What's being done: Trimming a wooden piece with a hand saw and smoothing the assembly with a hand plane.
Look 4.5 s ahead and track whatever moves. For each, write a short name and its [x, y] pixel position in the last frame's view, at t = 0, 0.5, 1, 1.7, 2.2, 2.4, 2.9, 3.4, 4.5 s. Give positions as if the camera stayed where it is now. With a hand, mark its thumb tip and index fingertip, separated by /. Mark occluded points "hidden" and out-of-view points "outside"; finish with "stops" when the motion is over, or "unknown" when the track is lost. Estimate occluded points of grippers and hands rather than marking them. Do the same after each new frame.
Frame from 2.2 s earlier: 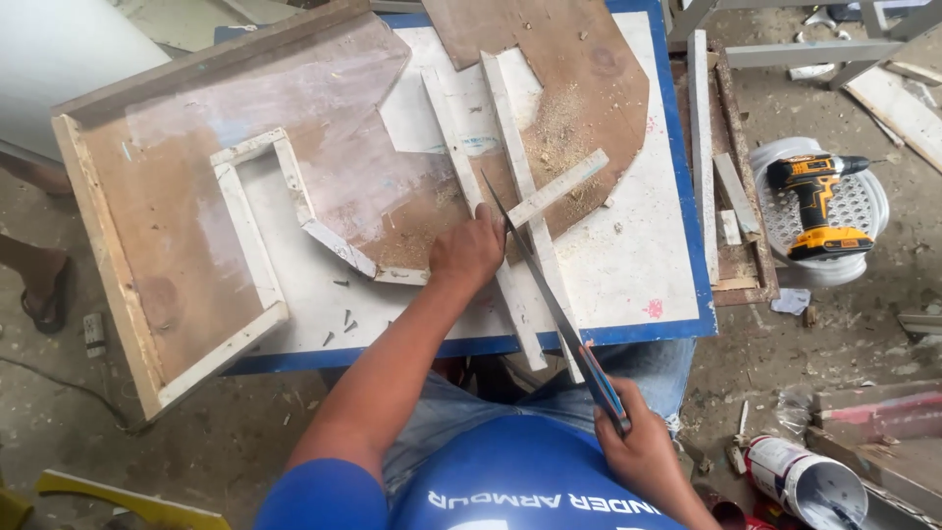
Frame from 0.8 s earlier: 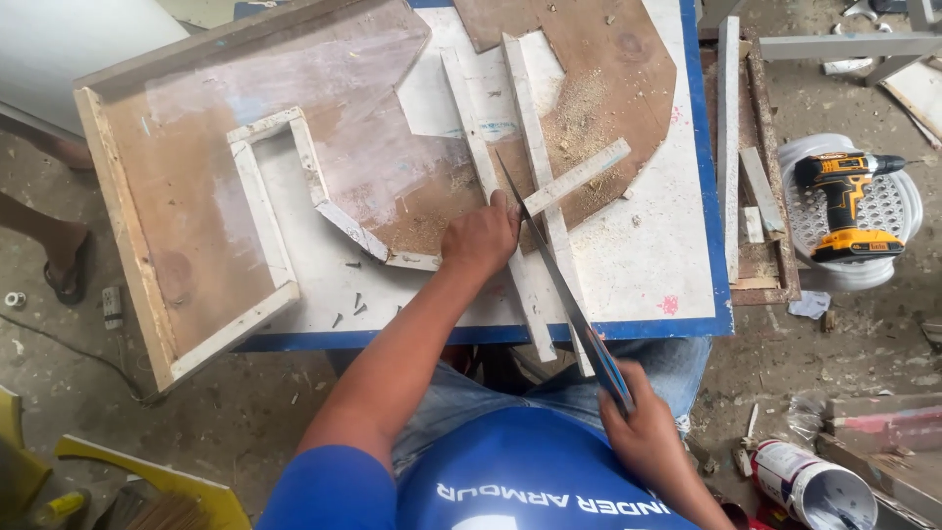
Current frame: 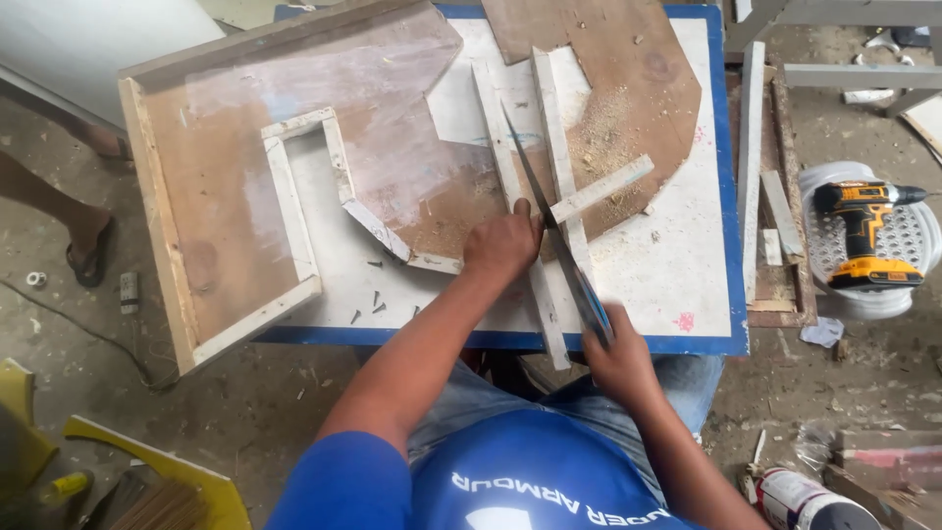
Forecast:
hand saw with blue and black handle: [565, 250] [594, 329] [583, 307] [591, 333] [555, 232] [598, 350] [559, 247] [556, 230] [599, 355]
right hand: [585, 330]/[589, 311] [620, 417]/[624, 392] [603, 394]/[608, 366] [618, 422]/[623, 390] [578, 313]/[579, 296] [626, 443]/[630, 416] [579, 332]/[584, 312] [581, 312]/[582, 298] [628, 450]/[632, 428]

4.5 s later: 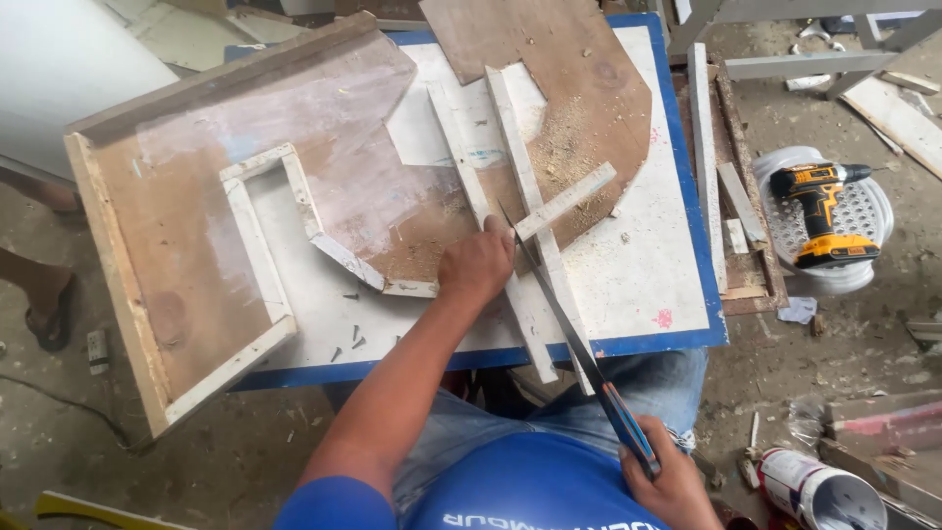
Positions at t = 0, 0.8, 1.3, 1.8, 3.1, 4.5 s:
hand saw with blue and black handle: [586, 361] [556, 304] [581, 352] [533, 255] [539, 273] [534, 263]
right hand: [625, 454]/[626, 431] [590, 390]/[589, 364] [618, 441]/[619, 415] [566, 337]/[562, 323] [569, 356]/[568, 339] [565, 346]/[565, 330]

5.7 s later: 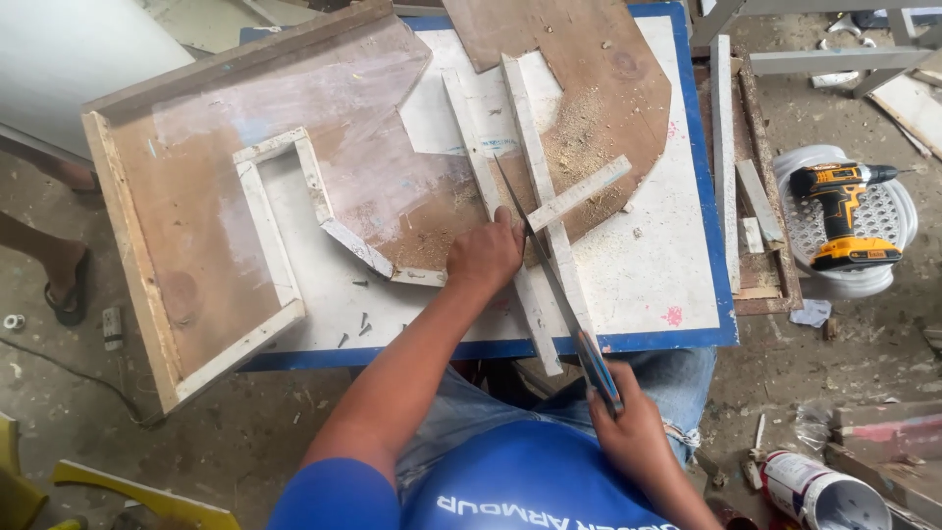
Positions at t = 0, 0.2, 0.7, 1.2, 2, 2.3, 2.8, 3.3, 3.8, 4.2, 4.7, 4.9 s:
hand saw with blue and black handle: [565, 306] [532, 228] [571, 323] [564, 303] [583, 344] [538, 235] [579, 341] [577, 330] [535, 239] [578, 332] stops
right hand: [585, 396]/[590, 378] [556, 308]/[559, 287] [602, 413]/[602, 390] [587, 398]/[589, 370] [618, 438]/[620, 412] [564, 317]/[567, 294] [607, 436]/[610, 405] [605, 423]/[606, 387] [561, 324]/[562, 302] [606, 421]/[608, 394] stops

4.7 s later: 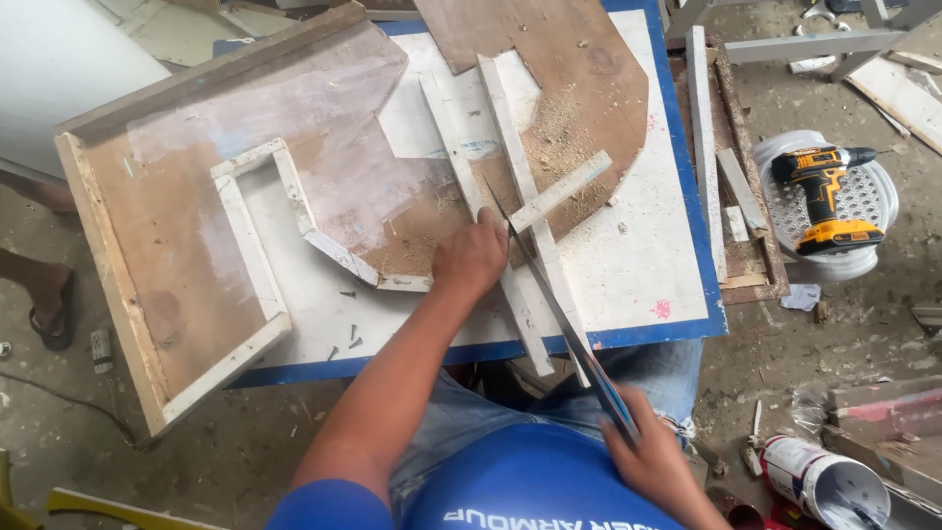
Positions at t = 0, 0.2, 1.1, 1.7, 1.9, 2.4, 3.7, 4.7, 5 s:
hand saw with blue and black handle: [571, 334] [569, 330] [518, 229] [543, 282] [534, 260] [545, 292] [566, 332] [509, 216] [562, 330]
right hand: [604, 423]/[605, 395] [602, 417]/[604, 393] [544, 307]/[548, 287] [575, 367]/[573, 348] [570, 343]/[567, 325] [574, 378]/[575, 361] [595, 428]/[598, 396] [536, 294]/[541, 271] [598, 432]/[599, 398]

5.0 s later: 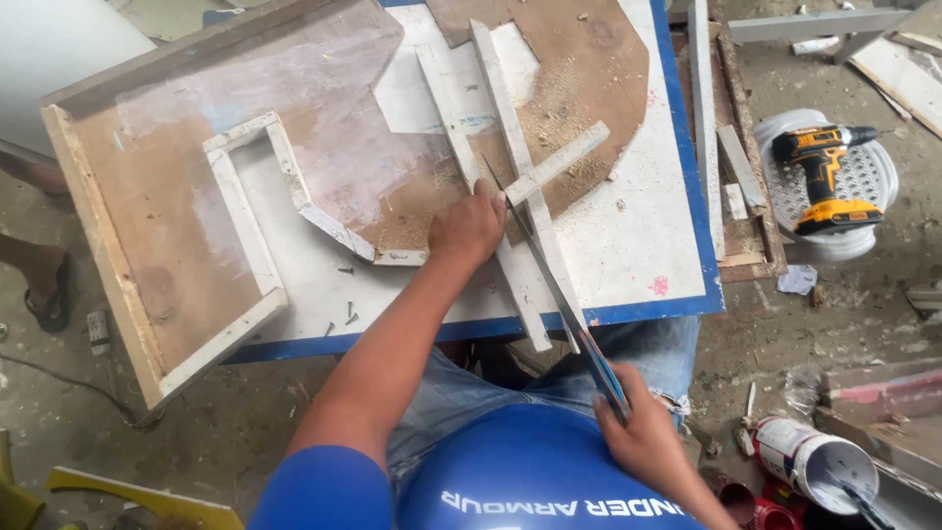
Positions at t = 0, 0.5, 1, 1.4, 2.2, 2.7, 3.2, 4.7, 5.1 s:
hand saw with blue and black handle: [561, 306] [506, 186] [504, 188] [572, 307] [558, 290] [551, 282] [507, 197] [511, 199] [547, 271]
right hand: [595, 406]/[597, 373] [528, 261]/[534, 239] [536, 268]/[533, 226] [603, 404]/[602, 359] [593, 378]/[584, 332] [589, 381]/[587, 328] [537, 280]/[525, 226] [547, 286]/[539, 237] [583, 365]/[573, 311]

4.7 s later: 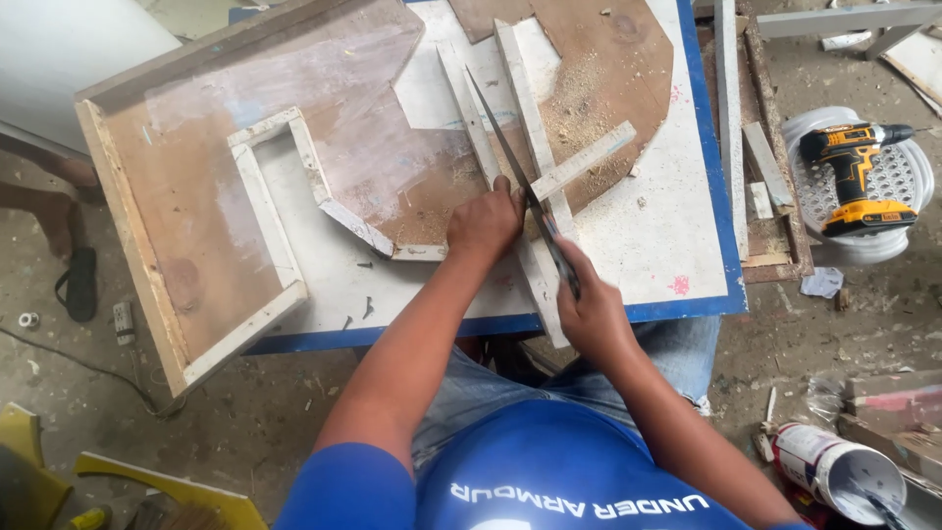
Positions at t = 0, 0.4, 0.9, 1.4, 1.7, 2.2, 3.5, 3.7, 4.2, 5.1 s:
hand saw with blue and black handle: [528, 194] [564, 267] [558, 247] [534, 204] [575, 299] [542, 219] [490, 183] [479, 186] [528, 164] [558, 156]
short white wooden strip: [580, 163] [578, 165] [580, 165] [581, 166] [577, 168] [581, 169] [536, 138] [523, 137] [577, 128] [591, 119]
left hand: [521, 189]/[503, 199] [522, 193]/[504, 204] [523, 191]/[508, 200] [522, 193]/[503, 202] [521, 195]/[503, 203] [522, 193]/[504, 199] [474, 183]/[467, 198] [468, 188]/[461, 204] [530, 201]/[504, 190] [537, 172]/[527, 166]
right hand: [564, 283]/[557, 233] [599, 363]/[590, 308] [580, 335]/[583, 298] [561, 284]/[559, 260] [613, 401]/[609, 370] [567, 300]/[568, 275] [543, 268]/[538, 235] [529, 268]/[526, 235] [586, 259]/[580, 228] [592, 226]/[592, 206]

